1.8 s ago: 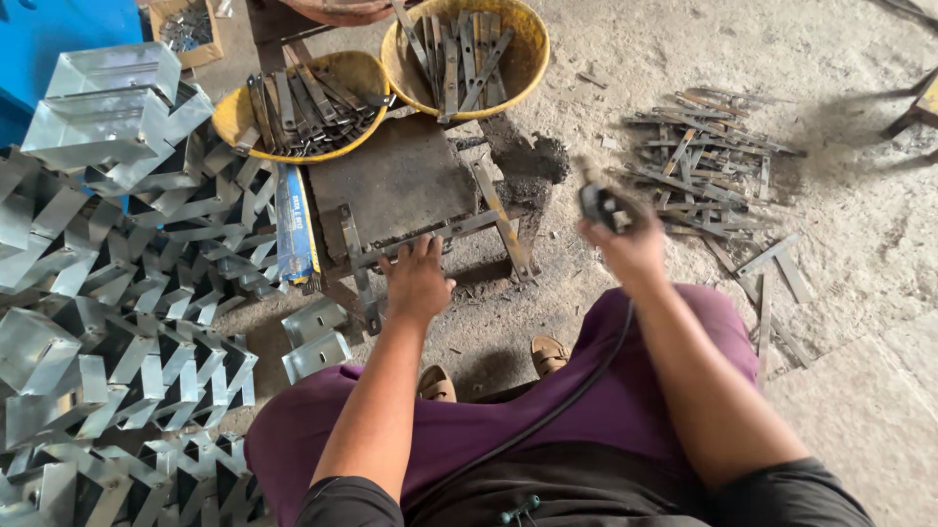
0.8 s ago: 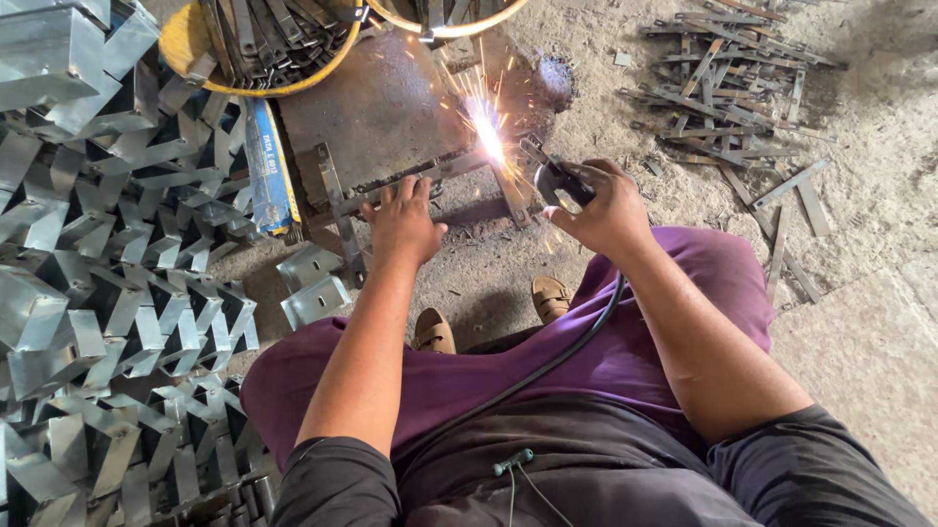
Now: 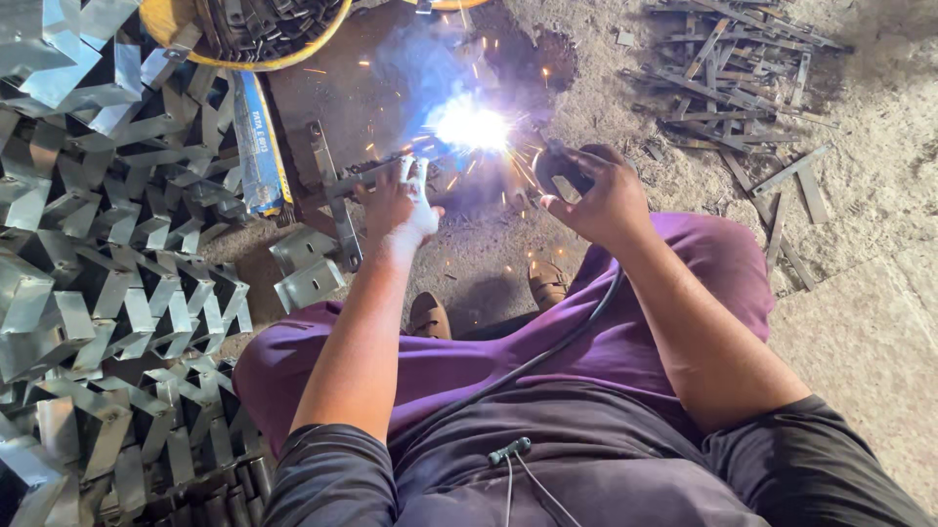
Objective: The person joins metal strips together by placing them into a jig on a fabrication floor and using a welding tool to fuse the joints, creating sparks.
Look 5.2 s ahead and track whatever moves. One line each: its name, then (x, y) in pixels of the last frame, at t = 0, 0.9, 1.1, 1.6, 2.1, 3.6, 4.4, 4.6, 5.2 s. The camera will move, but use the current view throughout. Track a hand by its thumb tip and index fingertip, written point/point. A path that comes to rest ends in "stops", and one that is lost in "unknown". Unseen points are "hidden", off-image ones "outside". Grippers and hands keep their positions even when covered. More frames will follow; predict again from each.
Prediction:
black welding electrode holder: (560, 167) (556, 180) (551, 184) (548, 187) (557, 172) (336, 264) stops
left hand: (441, 213)/(419, 157) (444, 211)/(425, 157) (447, 208)/(425, 153) (444, 213)/(424, 158) (446, 207)/(422, 153) (436, 205)/(416, 156) (449, 187)/(450, 151) (440, 192)/(425, 160) (427, 198)/(437, 155)
right hand: (544, 203)/(563, 149) (540, 213)/(563, 157) (537, 216)/(561, 159) (540, 223)/(549, 167) (544, 202)/(573, 149) (358, 291)/(326, 252) (352, 280)/(326, 246) stops

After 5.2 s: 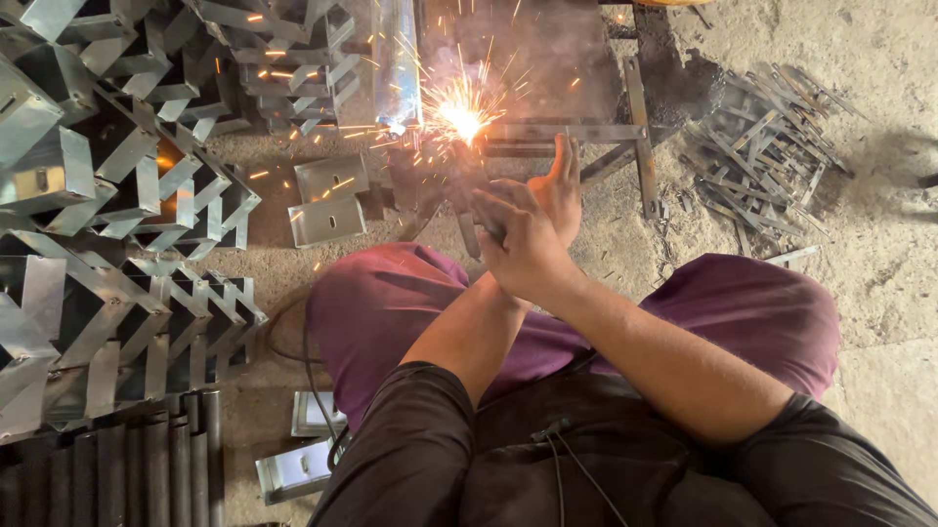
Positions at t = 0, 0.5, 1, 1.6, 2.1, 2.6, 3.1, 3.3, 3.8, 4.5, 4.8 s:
black welding electrode holder: (481, 209) (482, 207) (486, 204) (658, 135) (726, 147) (664, 171) (597, 173) stops
joined metal strip assembly: (554, 132) (554, 132) (554, 132) (554, 132) (526, 150) (504, 36) (496, 42) (492, 36) (481, 33) (475, 37) (470, 36)
left hand: (539, 187)/(569, 152) (526, 195)/(561, 149) (484, 209)/(532, 168) (556, 198)/(562, 156) (534, 152)/(531, 151) (528, 96)/(530, 89) (524, 96)/(526, 80) (522, 94)/(512, 48) (515, 91)/(506, 68) (510, 91)/(505, 83) (504, 90)/(494, 78)
right hand: (485, 236)/(475, 195) (481, 230)/(481, 187) (484, 230)/(479, 189) (682, 156)/(672, 145) (744, 167)/(728, 164) (674, 190)/(678, 166) (603, 197)/(610, 176) (600, 195)/(607, 176) stops

